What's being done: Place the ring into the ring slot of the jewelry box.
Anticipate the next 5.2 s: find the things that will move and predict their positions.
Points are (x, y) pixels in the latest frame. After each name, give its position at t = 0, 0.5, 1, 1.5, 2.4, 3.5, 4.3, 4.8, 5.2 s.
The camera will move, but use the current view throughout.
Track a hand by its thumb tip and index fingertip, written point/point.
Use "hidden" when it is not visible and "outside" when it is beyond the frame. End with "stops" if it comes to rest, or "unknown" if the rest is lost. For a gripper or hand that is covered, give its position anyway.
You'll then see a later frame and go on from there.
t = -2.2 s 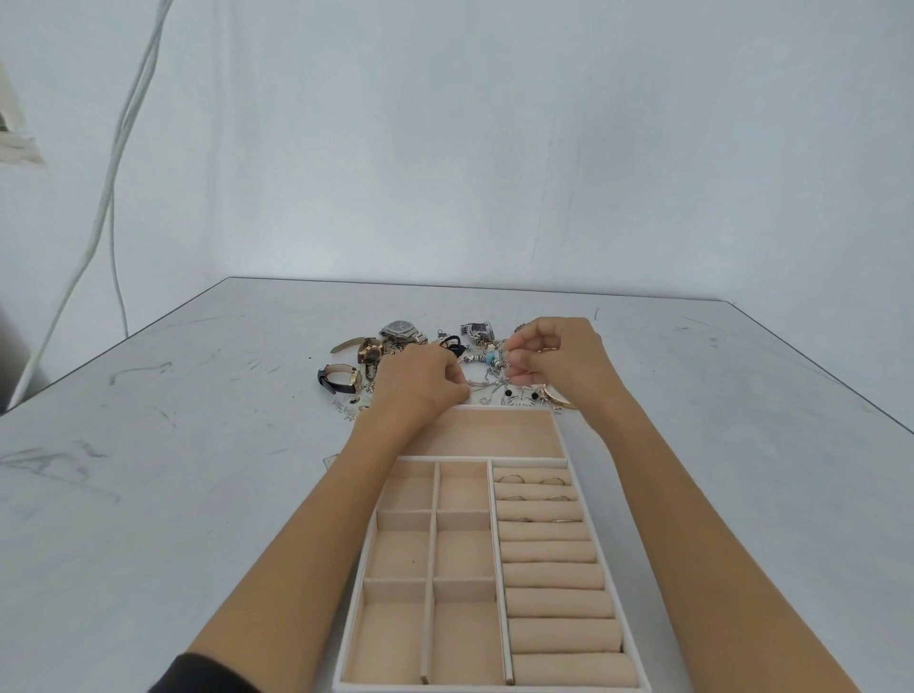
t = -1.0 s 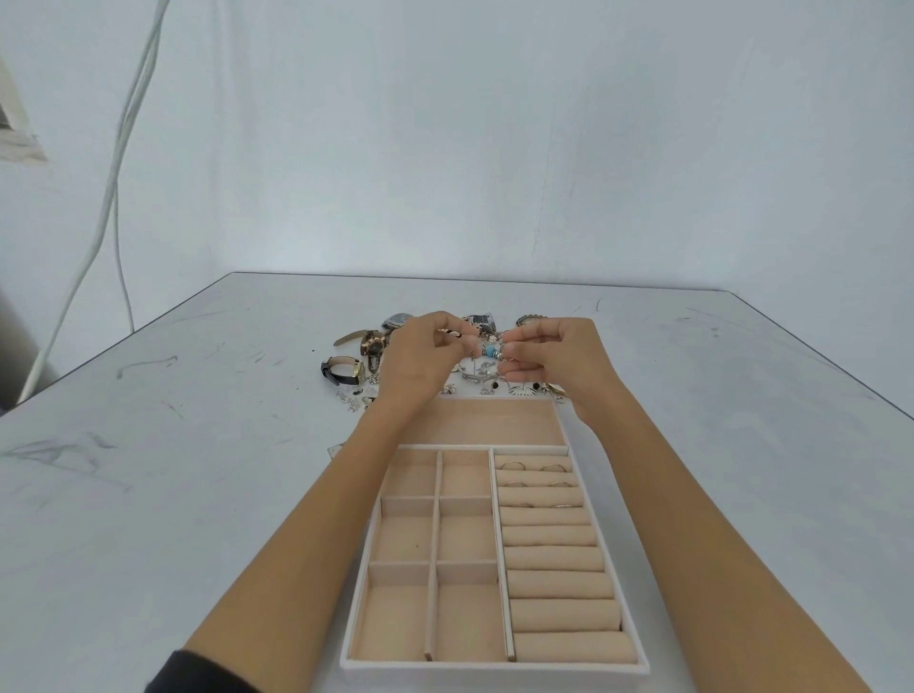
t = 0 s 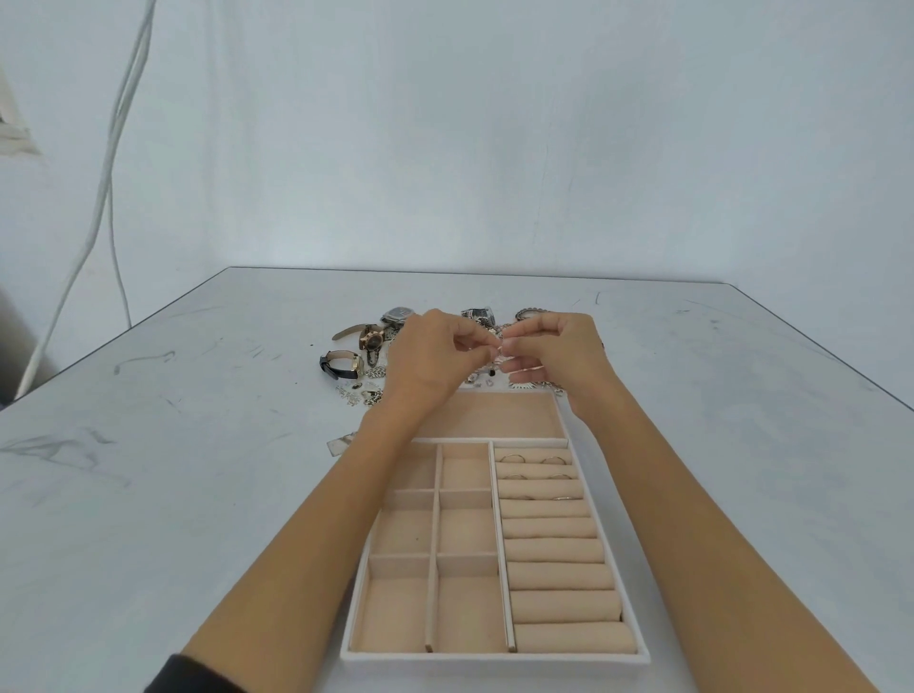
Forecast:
thin metal ring: (500, 339) (509, 344) (536, 347) (561, 460) (566, 508) (564, 512) (573, 510) (570, 519) (570, 519)
thin metal ring: (496, 344) (485, 343) (481, 349) (486, 413) (489, 435) (494, 439) (494, 442) (500, 451) (516, 466)
left hand: (498, 349)/(503, 345) (484, 344)/(484, 340) (477, 354)/(472, 343) (478, 418)/(483, 403) (482, 429)/(488, 414) (484, 434)/(492, 419) (488, 441)/(495, 426) (497, 450)/(502, 433) (510, 465)/(514, 447)
right hand: (506, 350)/(505, 340) (523, 356)/(518, 348) (551, 353)/(543, 347) (566, 460)/(557, 455) (560, 503)/(558, 503) (568, 503)/(553, 506) (575, 491)/(577, 467) (561, 494)/(570, 467) (631, 529)/(631, 456)

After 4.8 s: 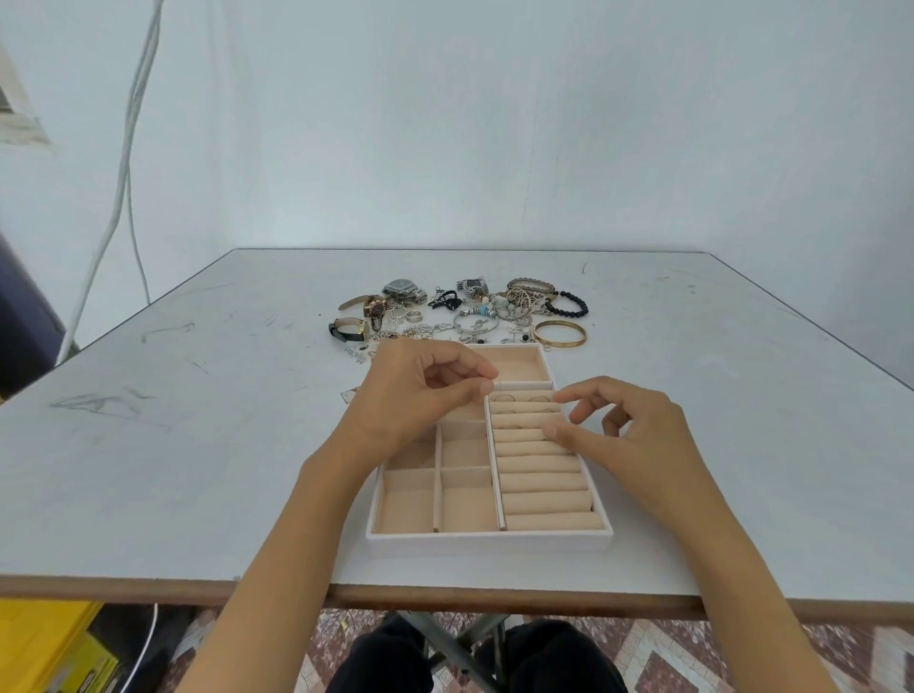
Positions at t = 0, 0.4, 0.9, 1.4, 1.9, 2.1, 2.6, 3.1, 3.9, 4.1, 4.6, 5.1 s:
thin metal ring: (493, 387) (506, 399) (513, 417) (515, 423) (517, 435) (514, 436) stops
left hand: (490, 387)/(494, 373) (501, 397)/(504, 383) (513, 418)/(516, 404) (515, 422)/(519, 409) (522, 432)/(524, 422) (510, 413)/(524, 405) (475, 407)/(523, 417) (479, 413)/(523, 431) (469, 399)/(515, 407) (404, 364)/(434, 334) (386, 369)/(409, 337) (382, 357)/(403, 340)
right hand: (545, 421)/(552, 399) (604, 449)/(607, 394) (603, 443)/(604, 394) stops

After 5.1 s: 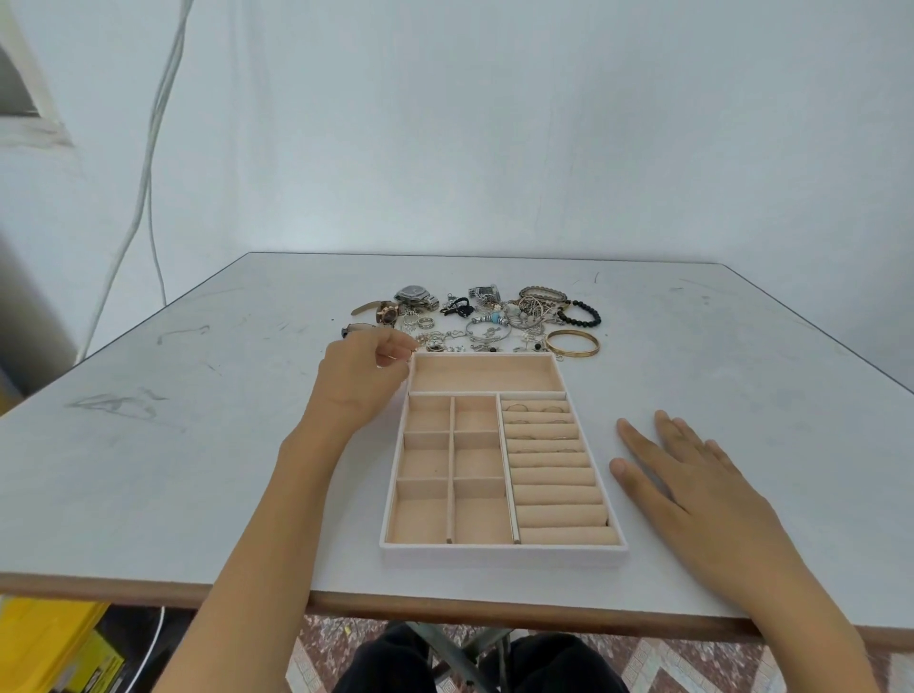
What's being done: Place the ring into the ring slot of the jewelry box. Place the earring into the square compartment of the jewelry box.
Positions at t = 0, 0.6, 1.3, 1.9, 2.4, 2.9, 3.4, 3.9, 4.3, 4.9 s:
black bead dangle earring: (491, 349) (491, 349) (491, 349) (490, 347) (502, 340) (505, 340) (521, 341) (523, 342) (517, 344) (515, 305)
left hand: (395, 363)/(415, 346) (428, 334)/(438, 333) (432, 324)/(428, 325) (433, 318)/(432, 318) (434, 324)/(433, 322) (432, 325)/(432, 321) (436, 338)/(438, 334) (437, 336)/(439, 334) (438, 336)/(438, 336) (435, 327)/(437, 325)
right hand: (620, 452)/(619, 399) (620, 448)/(619, 393) (603, 434)/(593, 401) (487, 345)/(475, 336) (497, 334)/(491, 331) (525, 337)/(494, 330) (548, 339)/(526, 334) (532, 333)/(523, 326) (529, 331)/(513, 330) (521, 291)/(518, 289)

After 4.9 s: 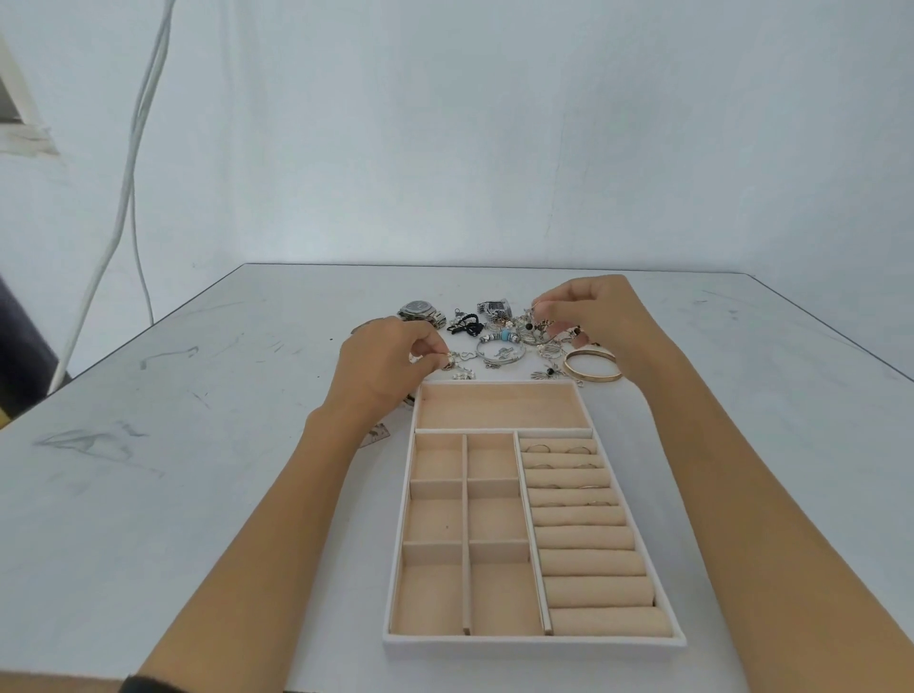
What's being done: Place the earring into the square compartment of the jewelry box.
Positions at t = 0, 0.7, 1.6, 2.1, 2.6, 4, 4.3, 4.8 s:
thin silver ring: (448, 357) (486, 349) (558, 506) (558, 513) (557, 513) (551, 517) stops
black bead dangle earring: (531, 326) (577, 293) (609, 366) (608, 367) (608, 368) (491, 437) (493, 451) (488, 461)
left hand: (443, 351)/(445, 348) (486, 346)/(488, 342) (576, 509)/(567, 490) (581, 519)/(573, 510) (589, 512)/(571, 501) (373, 462)/(363, 407) stops
right hand: (539, 312)/(535, 309) (583, 274)/(575, 274) (616, 349)/(603, 344) (615, 349)/(604, 345) (615, 350)/(600, 345) (483, 419)/(487, 417) (487, 430)/(486, 430) (485, 442)/(479, 445)

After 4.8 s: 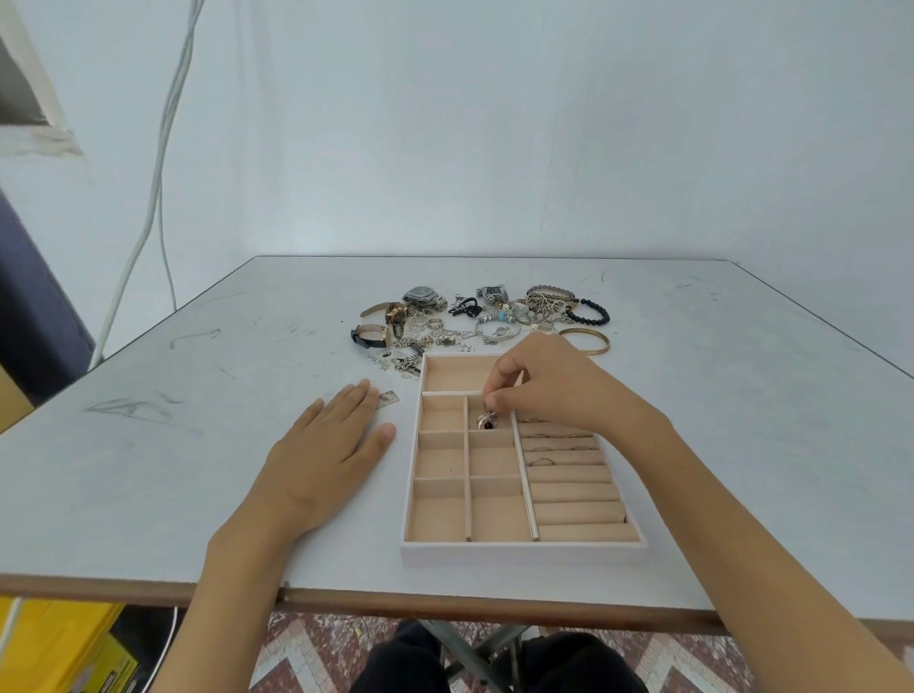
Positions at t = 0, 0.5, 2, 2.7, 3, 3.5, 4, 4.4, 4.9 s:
black bead dangle earring: (545, 346) (545, 346) (545, 346) (545, 346) (545, 346) (545, 346) (545, 346) (545, 346) (562, 330)
left hand: (386, 420)/(376, 376) (386, 421)/(376, 376) (387, 418)/(376, 374) (386, 418)/(378, 374) (386, 418)/(377, 373) (392, 417)/(381, 376) (466, 307)/(476, 308) (533, 339)/(535, 330) (529, 342)/(540, 338)
right hand: (484, 401)/(479, 404) (489, 407)/(473, 405) (476, 413)/(472, 410) (571, 338)/(559, 332) (575, 335)/(553, 327) (560, 341)/(538, 331) (566, 346)/(547, 337) (560, 340)/(543, 332) (561, 323)/(556, 320)

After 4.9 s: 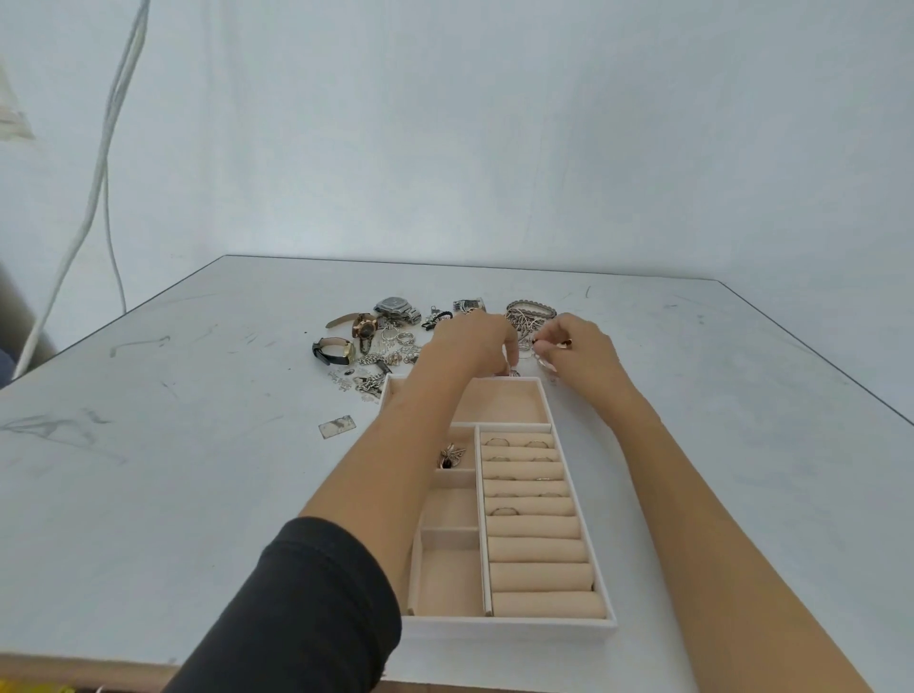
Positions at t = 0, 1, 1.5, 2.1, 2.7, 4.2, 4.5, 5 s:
silver fan-shaped earring: (511, 372) (413, 363) (400, 455) (394, 459) stops
black bead dangle earring: (538, 353) (536, 327) (527, 327) (483, 338) (441, 480) (450, 499) stops
left hand: (504, 363)/(516, 359) (416, 358)/(406, 362) (406, 437)/(406, 432) (338, 411)/(347, 382) (341, 436)/(338, 392) stops
right hand: (539, 344)/(533, 341) (543, 318)/(542, 311) (534, 319)/(534, 314) (489, 337)/(478, 318) (447, 482)/(433, 466) (445, 493)/(437, 477) (445, 501)/(438, 489) (448, 483)/(441, 472)

